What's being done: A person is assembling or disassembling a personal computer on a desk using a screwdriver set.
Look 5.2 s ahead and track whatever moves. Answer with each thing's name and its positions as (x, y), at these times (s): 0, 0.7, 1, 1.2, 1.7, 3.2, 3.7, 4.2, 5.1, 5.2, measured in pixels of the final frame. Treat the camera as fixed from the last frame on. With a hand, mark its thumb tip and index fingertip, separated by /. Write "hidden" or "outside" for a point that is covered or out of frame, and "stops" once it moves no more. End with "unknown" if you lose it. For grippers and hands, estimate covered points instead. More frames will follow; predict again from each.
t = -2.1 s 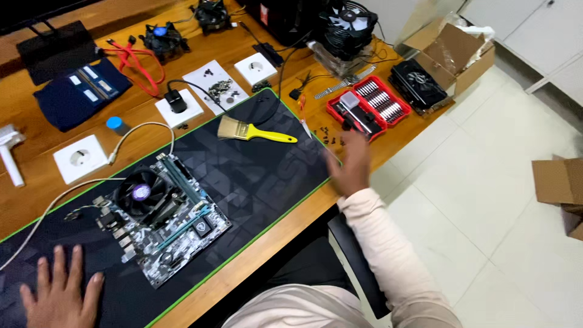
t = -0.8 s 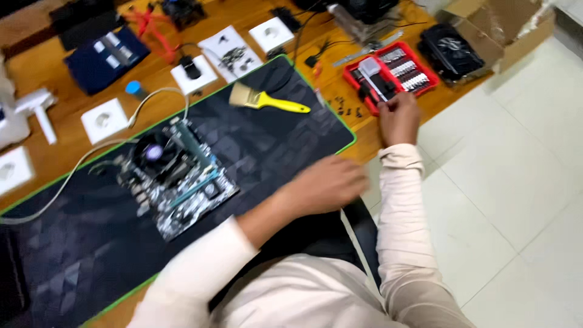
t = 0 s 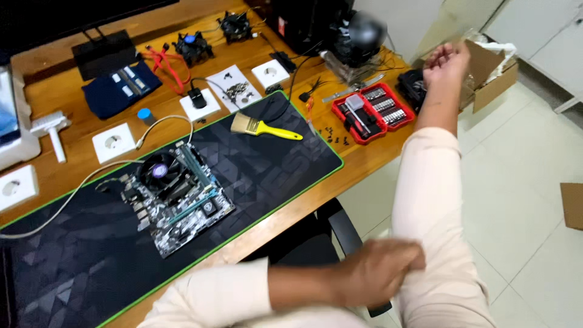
red screwdriver bit case: (373, 113) (373, 113) (373, 113) (373, 113) (380, 112) (383, 108) (387, 109) (388, 108) (355, 95) (329, 102)
red and black screwdriver handle: (363, 121) (363, 121) (363, 121) (363, 121) (368, 115) (400, 124) (413, 139) (415, 136) (400, 132) (389, 128)
left hand: (402, 266)/(416, 270) (341, 117)/(337, 116) (349, 111)/(345, 109) (349, 110)/(344, 109) (359, 112)/(345, 111) (386, 136)/(373, 130) (389, 146)/(364, 94) (390, 143)/(368, 89) (341, 145)/(343, 60) (319, 153)/(320, 64)
right hand: (460, 41)/(447, 45) (368, 136)/(372, 135) (367, 135)/(375, 136) (369, 139)/(374, 136) (363, 136)/(376, 124) (408, 121)/(403, 120) (424, 133)/(414, 128) (425, 132)/(414, 126) (407, 116)/(393, 119) (392, 111)/(377, 113)

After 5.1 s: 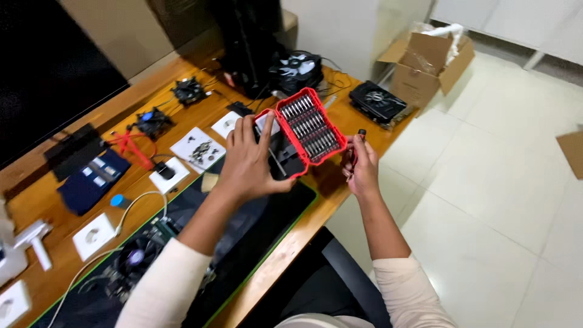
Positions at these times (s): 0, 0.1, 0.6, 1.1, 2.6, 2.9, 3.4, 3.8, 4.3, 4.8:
red screwdriver bit case: (294, 137) (274, 149) (187, 212) (151, 227) (156, 232) (157, 238) (157, 238) (153, 229) stops
red and black screwdriver handle: (355, 153) (341, 155) (270, 199) (246, 215) (253, 222) (247, 225) (249, 226) (256, 219) stops
left hand: (296, 186)/(271, 110) (276, 202)/(247, 123) (191, 274)/(141, 194) (156, 291)/(106, 209) (148, 305)/(101, 217) (146, 308)/(117, 214) (147, 309)/(115, 214) (149, 303)/(86, 220) (151, 298)/(91, 217) (153, 299)/(91, 220)
right hand: (356, 136)/(346, 141) (337, 138)/(327, 142) (252, 202)/(247, 198) (225, 221)/(225, 221) (232, 234)/(233, 219) (224, 239)/(228, 228) (226, 240)/(228, 226) (236, 232)/(235, 211) stops

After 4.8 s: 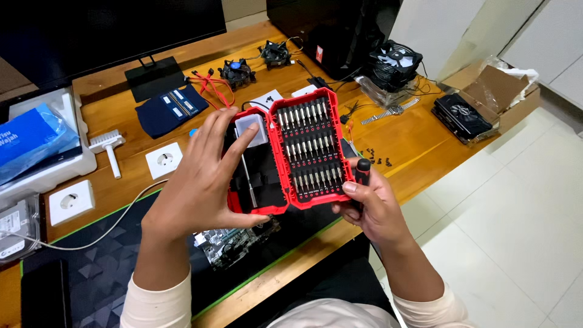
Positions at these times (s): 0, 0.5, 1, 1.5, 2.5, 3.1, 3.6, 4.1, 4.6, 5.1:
red screwdriver bit case: (281, 156) (289, 148) (286, 146) (272, 166) (253, 176) (252, 174) (251, 175) (253, 175) (255, 185) (256, 192)
red and black screwdriver handle: (362, 183) (363, 174) (360, 175) (349, 186) (387, 150) (347, 211) (339, 214) (341, 216) (362, 213) (361, 220)
left hand: (271, 220)/(258, 126) (276, 199)/(273, 140) (284, 193)/(281, 172) (302, 228)/(273, 118) (293, 224)/(261, 121) (294, 222)/(260, 121) (294, 223)/(259, 119) (296, 224)/(262, 121) (288, 237)/(272, 135) (282, 238)/(279, 148)
right hand: (347, 186)/(344, 168) (349, 175)/(343, 169) (346, 175)/(341, 162) (333, 187)/(327, 178) (413, 139)/(382, 144) (329, 213)/(329, 202) (320, 215)/(320, 204) (321, 218)/(319, 206) (342, 221)/(341, 206) (342, 229)/(342, 211)

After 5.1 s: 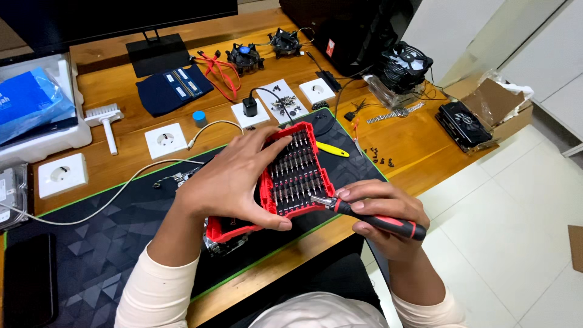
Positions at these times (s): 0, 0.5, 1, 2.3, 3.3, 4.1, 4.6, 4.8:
red and black screwdriver handle: (375, 219) (344, 180) (332, 178) (324, 184) hidden (317, 168) (308, 170) (308, 169)
left hand: (289, 231)/(292, 139) (302, 230)/(289, 130) (307, 231)/(293, 132) (304, 228)/(293, 136) (303, 225)/(292, 138) (307, 235)/(295, 144) stops
right hand: (355, 226)/(356, 208) (331, 181)/(329, 167) (321, 178)/(313, 165) (321, 193)/(304, 174) (315, 185)/(300, 175) (305, 150)/(306, 149) (297, 149)/(308, 156) (295, 151)/(309, 159)

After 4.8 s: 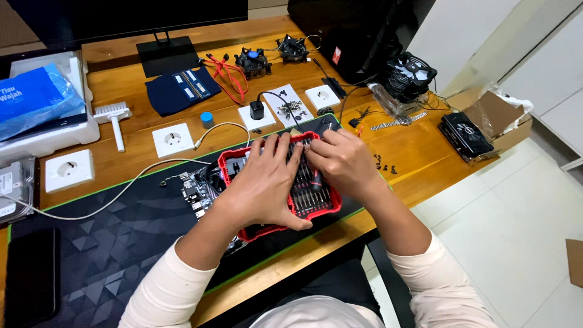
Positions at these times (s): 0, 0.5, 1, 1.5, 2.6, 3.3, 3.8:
red screwdriver bit case: (281, 184) (223, 148) (217, 146) (252, 164) (420, 148) (429, 160) (424, 154)
red and black screwdriver handle: (315, 170) (329, 173) (320, 181) (334, 178) stops
left hand: (311, 231)/(299, 147) (274, 181)/(232, 98) (265, 179)/(230, 93) (295, 203)/(271, 107) (282, 152)/(255, 82) (284, 154)/(263, 97) (334, 217)/(328, 211)
right hand: (303, 152)/(317, 161) (320, 166)/(320, 168) (326, 182)/(315, 180) (331, 164)/(322, 163) (457, 163)/(449, 166) (446, 186)/(442, 191) (436, 148)/(434, 153)

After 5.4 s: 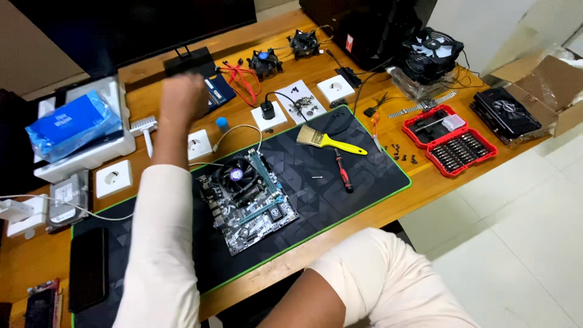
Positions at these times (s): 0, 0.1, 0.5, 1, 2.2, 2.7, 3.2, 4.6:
red and black screwdriver handle: (343, 173) (343, 173) (341, 176) (339, 179) (242, 69) (214, 93) (212, 95) (217, 93)
small metal screwdriver bit: (317, 177) (317, 177) hidden hidden (164, 101) (150, 96) (149, 97) (163, 99)
left hand: (203, 87)/(199, 90) (194, 69)/(188, 76) (229, 130)/(233, 132) (324, 182)/(325, 178) (167, 101)/(176, 104) (152, 101)/(163, 101) (152, 102)/(160, 100) (178, 112)/(165, 109)

